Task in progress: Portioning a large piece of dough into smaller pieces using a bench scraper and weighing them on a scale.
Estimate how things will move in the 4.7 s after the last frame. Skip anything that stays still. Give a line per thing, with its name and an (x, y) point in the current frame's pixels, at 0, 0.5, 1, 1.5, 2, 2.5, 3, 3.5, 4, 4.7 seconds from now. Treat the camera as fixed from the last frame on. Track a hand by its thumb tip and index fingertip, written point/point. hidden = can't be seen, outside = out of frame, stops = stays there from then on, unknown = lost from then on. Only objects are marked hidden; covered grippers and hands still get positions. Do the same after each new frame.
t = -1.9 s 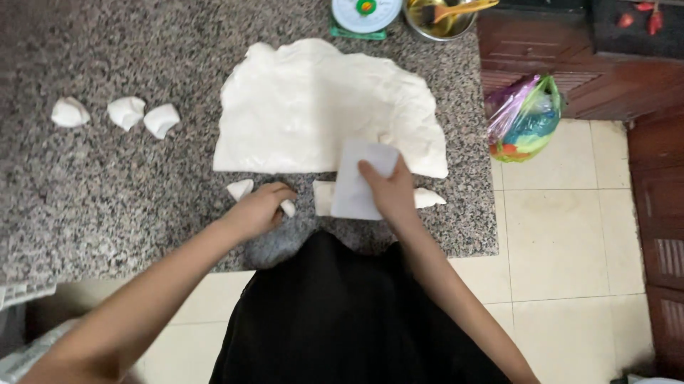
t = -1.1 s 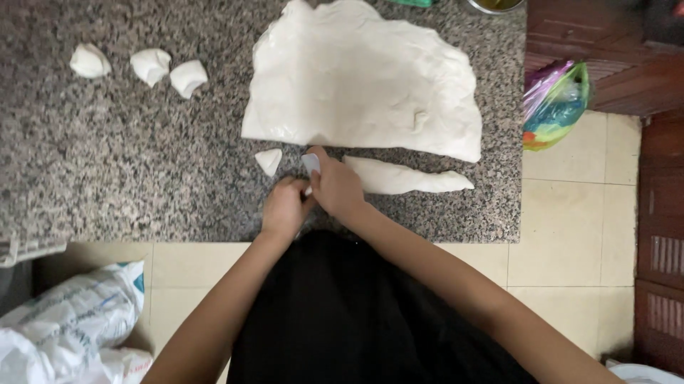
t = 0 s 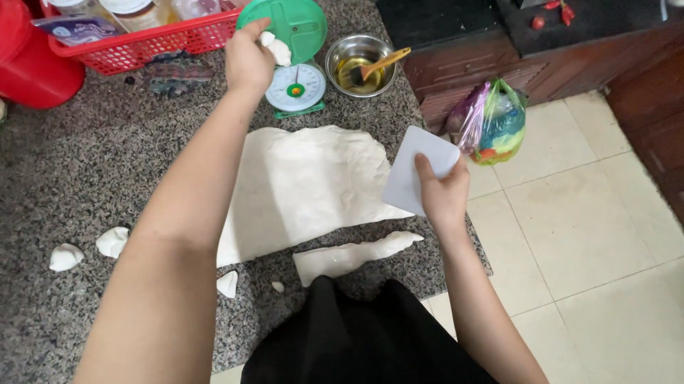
white plastic bench scraper: (419, 171) (409, 174) (413, 181) (386, 187) (300, 222) (313, 244) (313, 275) (309, 262) (305, 254) (358, 227)
white dough portion: (277, 49) (281, 50) (274, 50) (262, 137) outside (79, 297) stops
white dough portion: hidden hidden hidden hidden hidden hidden hidden hidden (309, 278) (268, 139)
left hand: (261, 48)/(266, 20) (269, 38)/(271, 21) (284, 43)/(253, 37) (269, 133)/(251, 123) outside (169, 292)/(161, 285) (317, 292)/(303, 250) (317, 280)/(307, 260) (314, 285)/(304, 261) (286, 154)/(244, 110)
right hand: (419, 156)/(431, 149) (409, 158)/(417, 152) (415, 167)/(426, 160) (386, 173)/(397, 166) (291, 210)/(307, 195) (305, 233)/(316, 216) (309, 268)/(312, 243) (309, 269)/(308, 247) (306, 260)/(303, 240) (355, 213)/(367, 191)

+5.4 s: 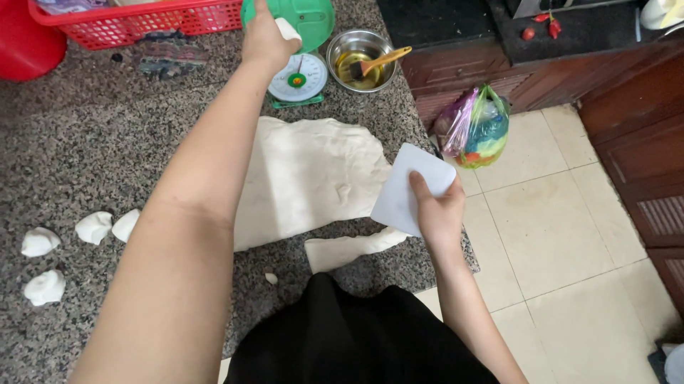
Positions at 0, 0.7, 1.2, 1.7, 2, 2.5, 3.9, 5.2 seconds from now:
white plastic bench scraper: (411, 190) (408, 198) (370, 214) (323, 246) (350, 249) (354, 251) (337, 252) (419, 187)
white dough portion: (287, 31) (290, 29) (135, 181) (54, 297) (54, 297) (93, 275) stops
left hand: (296, 46)/outside (301, 35)/(278, 14) (160, 179)/(105, 173) (133, 308)/(97, 306) (112, 301)/(86, 277) (109, 284)/(79, 268) (333, 270)/(328, 246) (304, 51)/outside
right hand: (416, 173)/(426, 165) (410, 182)/(420, 174) (368, 199)/(379, 189) (314, 234)/(325, 217) (344, 237)/(353, 222) (349, 238)/(360, 224) (337, 258)/(336, 237) (422, 171)/(435, 152)

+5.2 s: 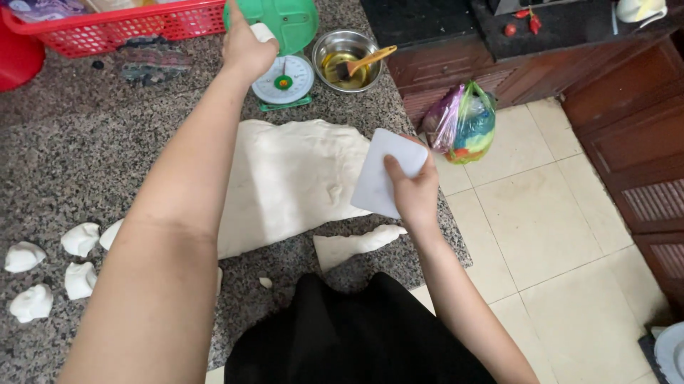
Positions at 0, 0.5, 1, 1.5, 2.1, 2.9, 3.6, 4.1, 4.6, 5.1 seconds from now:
white plastic bench scraper: (386, 173) (371, 167) (353, 189) (257, 271) (220, 283) (324, 214) (378, 183) (362, 183) (358, 194) (258, 260)
white dough portion: (263, 33) (267, 24) (267, 118) (230, 287) (229, 289) (214, 157) (267, 34) (265, 30) (266, 61) (224, 286)
left hand: (272, 43)/outside (275, 29)/(252, 1) (274, 129)/(261, 115) (236, 287)/(222, 281) (239, 294)/(221, 275) (230, 171)/(197, 131) (261, 36)/(245, 13) (262, 36)/(246, 16) (270, 84)/(253, 52) (235, 291)/(216, 277)
right hand: (387, 157)/(400, 138) (373, 150)/(385, 132) (354, 176)/(363, 157) (250, 260)/(247, 234) (224, 285)/(212, 266) (321, 201)/(326, 178) (381, 169)/(390, 158) (362, 169)/(371, 157) (356, 181)/(364, 170) (250, 251)/(251, 227)

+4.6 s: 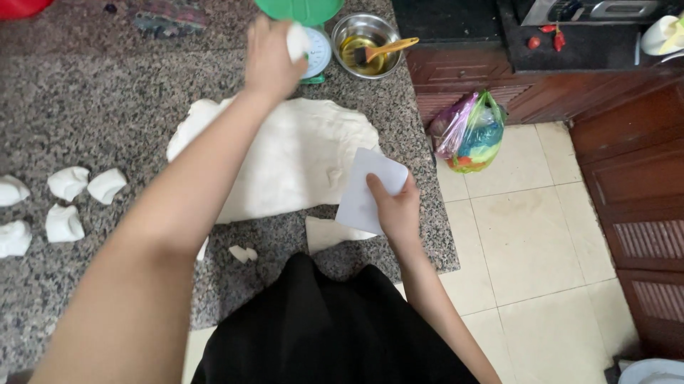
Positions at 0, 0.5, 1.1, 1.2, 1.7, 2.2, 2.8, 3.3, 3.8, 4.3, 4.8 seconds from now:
white plastic bench scraper: (369, 190) (259, 240) (214, 258) (213, 258) (212, 244) (343, 194) (406, 167) (388, 172) (369, 178) (312, 200) (369, 228)
white dough portion: (297, 42) (225, 256) (235, 257) (236, 258) (235, 262) (257, 91) (308, 7) (311, 9) (273, 106) (104, 216) (125, 224)
left hand: (297, 65)/(286, 30) (227, 269)/(210, 252) (230, 274)/(210, 256) (230, 270)/(212, 256) (233, 279)/(215, 262) (259, 114)/(228, 60) (306, 10)/outside (311, 12)/(299, 0) (276, 109)/(257, 88) (90, 239)/(57, 223) (270, 250)/(270, 228)
right hand: (370, 176)/(379, 167) (252, 230)/(256, 207) (216, 264)/(208, 245) (217, 263)/(209, 245) (220, 253)/(217, 236) (340, 181)/(350, 168) (410, 152)/(418, 147) (393, 156)/(401, 153) (372, 164)/(381, 156) (310, 186)/(319, 174) (367, 214)/(381, 196)

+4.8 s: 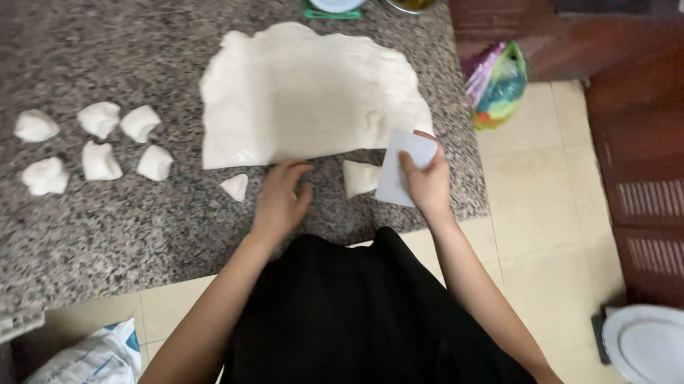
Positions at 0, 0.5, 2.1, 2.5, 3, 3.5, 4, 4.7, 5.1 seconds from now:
white plastic bench scraper: (403, 167) (377, 188) (431, 119) (422, 117) (418, 123) (362, 134) (331, 150) (410, 189) (400, 190)
white dough portion: hidden hidden outside outside outside (129, 91) (77, 209) stops
left hand: (306, 187)/(305, 166) (361, 201)/(361, 165) outside outside outside (144, 100)/(95, 78) (107, 204)/(38, 195) (384, 199)/(385, 162) (382, 200)/(383, 172)
right hand: (403, 153)/(417, 136) (375, 178)/(381, 156) (438, 102)/(452, 86) (430, 99)/(444, 85) (424, 106)/(439, 91) (363, 116)/(376, 95) (327, 133)/(337, 110) (407, 178)/(417, 157) (398, 179)/(403, 159)

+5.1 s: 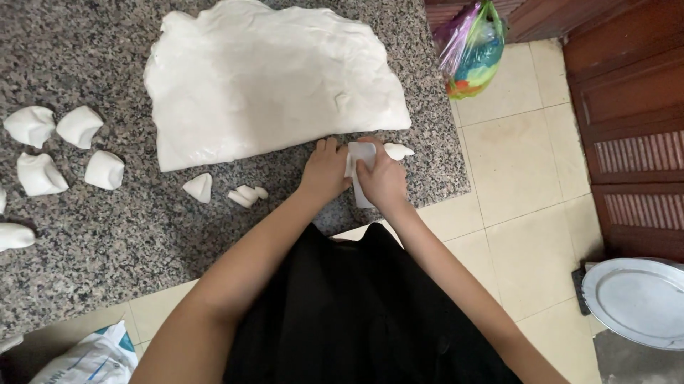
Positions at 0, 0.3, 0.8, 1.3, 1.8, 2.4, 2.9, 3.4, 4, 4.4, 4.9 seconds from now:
white plastic bench scraper: (362, 172) (351, 145) (386, 152) (436, 72) (415, 79) (382, 96) (302, 113) (354, 128) (398, 139) (405, 149) (434, 155)
white dough portion: hidden (341, 169) (304, 29) outside outside outside outside (61, 203) stops
triangular dough scrap: (199, 188) (199, 188) (199, 188) (199, 188) (199, 188) (199, 188) (199, 188) (199, 188) (205, 173) (259, 202) (284, 195)
small dough trimmings: (247, 195) (247, 195) (247, 195) (247, 195) (247, 195) (247, 195) (247, 195) (247, 195) (247, 195) (267, 190) (297, 196)
left hand: (346, 183)/(345, 153) (344, 183)/(339, 153) (323, 48)/outside outside outside outside outside (150, 197)/(118, 179) (208, 178)/(195, 167) (260, 216)/(267, 193) (294, 207)/(294, 191)
right hand: (359, 161)/(363, 138) (350, 150)/(350, 129) (383, 140)/(392, 119) (445, 51)/(462, 31) (422, 58)/(437, 40) (387, 77)/(401, 56) (295, 95)/(308, 65) (354, 110)/(366, 85) (401, 123)/(414, 103) (408, 132)/(421, 112) (440, 140)/(450, 123)

